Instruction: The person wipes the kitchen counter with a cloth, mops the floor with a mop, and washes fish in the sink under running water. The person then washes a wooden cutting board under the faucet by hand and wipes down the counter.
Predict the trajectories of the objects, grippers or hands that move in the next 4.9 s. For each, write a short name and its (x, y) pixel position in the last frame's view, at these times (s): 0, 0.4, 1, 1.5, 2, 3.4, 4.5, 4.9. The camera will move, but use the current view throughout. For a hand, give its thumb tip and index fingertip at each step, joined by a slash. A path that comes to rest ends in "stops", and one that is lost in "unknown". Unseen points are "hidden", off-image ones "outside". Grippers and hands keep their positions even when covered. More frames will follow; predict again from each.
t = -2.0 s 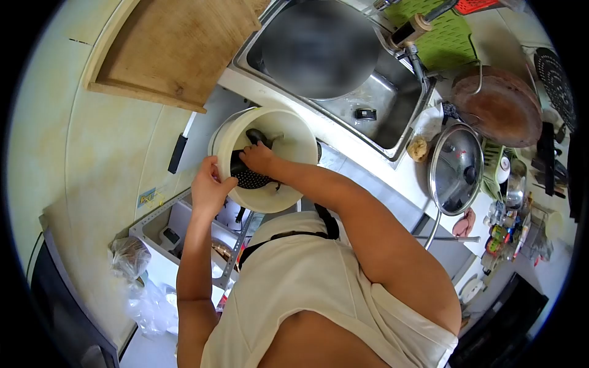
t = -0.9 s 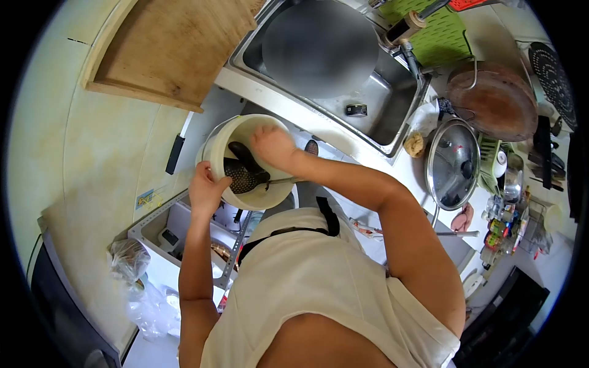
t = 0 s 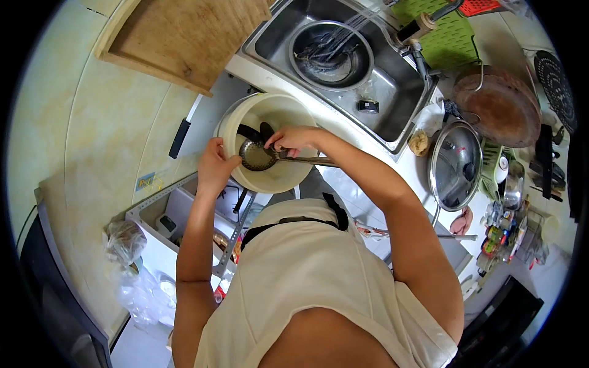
cream plastic bucket: (269, 143) (265, 139) (268, 137) (272, 143) (257, 143) (251, 167) (281, 188) (301, 223)
long-handled metal skimmer: (282, 158) (264, 151) (260, 148) (262, 155) (274, 144) (266, 160) (294, 177) (311, 215)
curved dark eggplant with stem: (268, 134) (280, 148) (272, 149) (283, 161) (263, 153) (251, 167) (291, 199) (308, 236)
slender dark eggplant: (248, 132) (245, 127) (250, 123) (266, 122) (283, 121) hidden hidden hidden
left hand: (236, 159)/(225, 143) (233, 154)/(223, 137) (235, 154)/(224, 135) (245, 162)/(231, 138) (226, 161)/(213, 147) (238, 177)/(224, 177) (273, 219)/(268, 218) (292, 250)/(287, 250)
right hand: (276, 150)/(268, 150) (316, 163)/(299, 160) (280, 161)/(277, 153) (236, 123)/(232, 112) (280, 126)/(275, 114) (359, 13)/(351, 12) (381, 188)/(384, 176) (377, 228)/(379, 220)

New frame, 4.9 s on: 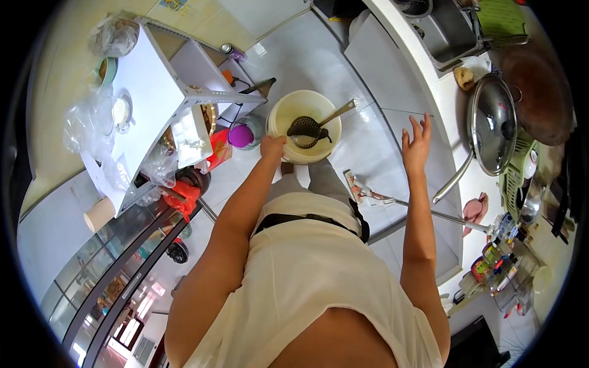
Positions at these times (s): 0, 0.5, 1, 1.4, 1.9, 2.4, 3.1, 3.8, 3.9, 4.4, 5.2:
cream plastic bucket: (305, 127) (275, 165) (253, 183) (237, 167) stops
long-handled metal skimmer: (319, 124) (287, 155) (265, 181) (243, 167) (233, 166) stops
sponge mop with metal pole: (405, 203) (405, 203) (405, 203) (405, 203) (405, 203) (416, 207) (394, 230) (337, 214) (338, 189) (333, 125) (343, 215)
curved dark eggplant with stem: (311, 132) (268, 166) (250, 181) hidden hidden hidden hidden hidden hidden hidden hidden
left hand: (284, 140)/(278, 140) (244, 180)/(240, 175) (231, 180)/(229, 172) (238, 166)/(230, 158) (238, 187)/(235, 179) (258, 198)/(256, 190) (371, 238)/(375, 228) (341, 260)/(340, 259) (347, 240)/(345, 238) (338, 164)/(346, 156) (335, 261)/(335, 260)
right hand: (406, 131)/(412, 118) (354, 173)/(357, 161) (333, 187)/(335, 177) (331, 204)/(334, 193) (395, 217)/(403, 208) (440, 224)/(444, 217) (414, 260)/(418, 261) (339, 292)/(349, 281) (343, 272)/(353, 261) (345, 207)/(353, 196) (329, 299)/(340, 290)

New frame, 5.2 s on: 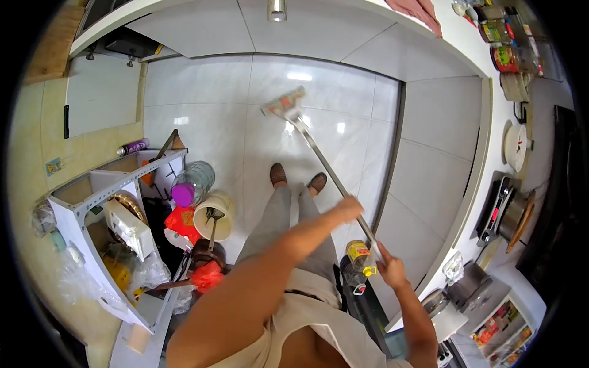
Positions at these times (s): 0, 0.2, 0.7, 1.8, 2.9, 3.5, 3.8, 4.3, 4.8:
sponge mop with metal pole: (325, 164) (277, 127) (321, 201) (328, 175) (339, 248) (241, 169) (280, 197) (179, 120) (252, 126)
left hand: (354, 215)/(353, 214) (299, 167)/(300, 166) (345, 243)/(345, 244) (338, 219)/(343, 211) (358, 293)/(358, 290) (265, 207)/(268, 197) (310, 242)/(311, 241) (193, 135)/(194, 126) (284, 154)/(286, 154)
right hand: (379, 263)/(381, 242) (326, 216)/(328, 194) (366, 288)/(369, 276) (349, 266)/(358, 253) (374, 317)/(375, 308) (284, 251)/(281, 234) (328, 292)/(326, 276) (199, 157)/(194, 142) (296, 185)/(286, 165)

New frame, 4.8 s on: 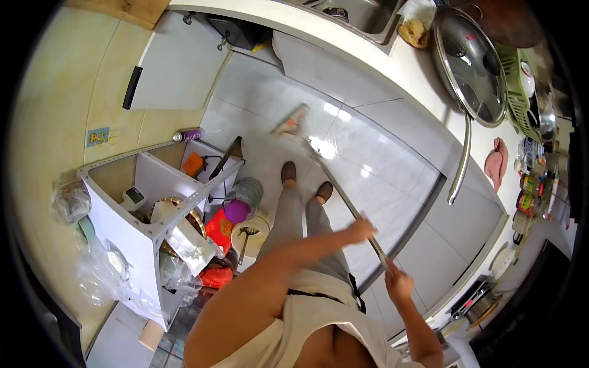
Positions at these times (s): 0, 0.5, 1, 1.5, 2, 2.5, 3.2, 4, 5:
sponge mop with metal pole: (336, 186) (299, 123) (353, 163) (428, 255) (374, 201) (264, 153) (373, 271) (323, 270) (313, 323)
left hand: (369, 235)/(370, 235) (332, 152)/(333, 151) (372, 188)/(372, 189) (426, 293)/(426, 292) (395, 227)/(401, 226) (285, 167)/(287, 159) (391, 297)/(392, 296) (329, 278)/(328, 274) (327, 323)/(332, 320)
right hand: (390, 275)/(389, 261) (363, 184)/(360, 167) (399, 225)/(399, 212) (433, 320)/(438, 312) (417, 265)/(418, 252) (315, 204)/(306, 186) (408, 328)/(408, 317) (339, 317)/(341, 307) (349, 348)/(343, 343)

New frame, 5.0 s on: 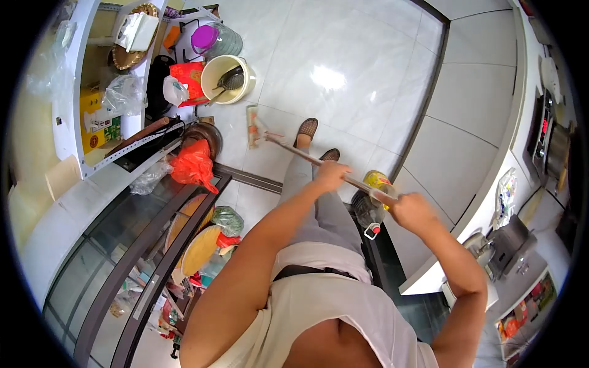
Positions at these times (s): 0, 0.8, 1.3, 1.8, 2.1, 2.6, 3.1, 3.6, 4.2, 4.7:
sponge mop with metal pole: (311, 159) (384, 151) (391, 103) (392, 197) (435, 134) (422, 175) (429, 121) (441, 41) (411, 209) (458, 106)
left hand: (343, 178)/(349, 171) (388, 197)/(388, 197) (377, 130)/(375, 130) (369, 242)/(368, 242) (407, 164)/(414, 162) (391, 227)/(396, 228) (408, 173)/(408, 172) (418, 62)/(427, 60) (383, 255)/(383, 255) (441, 140)/(446, 139)
right hand: (394, 207)/(378, 191) (408, 253)/(414, 242) (399, 188)/(404, 176) (361, 295)/(377, 284) (408, 200)/(421, 190) (395, 258)/(410, 245) (417, 208)/(427, 193) (442, 91)/(446, 80) (379, 301)/(393, 291) (447, 176)/(458, 164)

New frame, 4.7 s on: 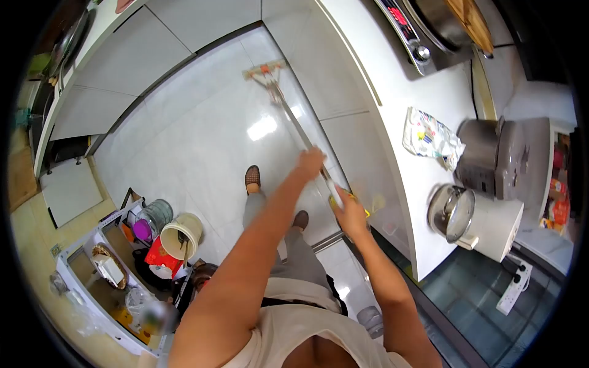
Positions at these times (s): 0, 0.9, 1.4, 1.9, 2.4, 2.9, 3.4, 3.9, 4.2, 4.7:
sponge mop with metal pole: (299, 129) (297, 217) (173, 140) (167, 159) (112, 142) (84, 139) (92, 106) (78, 76) (147, 49) (41, 67)
left hand: (318, 167)/(324, 158) (331, 252)/(333, 249) (207, 169)/(205, 152) (208, 182)/(211, 168) (142, 137)/(143, 135) (104, 129)/(105, 125) (117, 118)/(127, 100) (74, 127)/(78, 120) (63, 167)/(66, 165) (30, 165)/(32, 164)
right hand: (337, 207)/(339, 185) (360, 291)/(358, 276) (226, 184)/(216, 167) (225, 205)/(209, 181) (137, 135)/(129, 129) (90, 126)/(88, 122) (59, 131)/(69, 115) (82, 35)/(87, 27) outside unknown

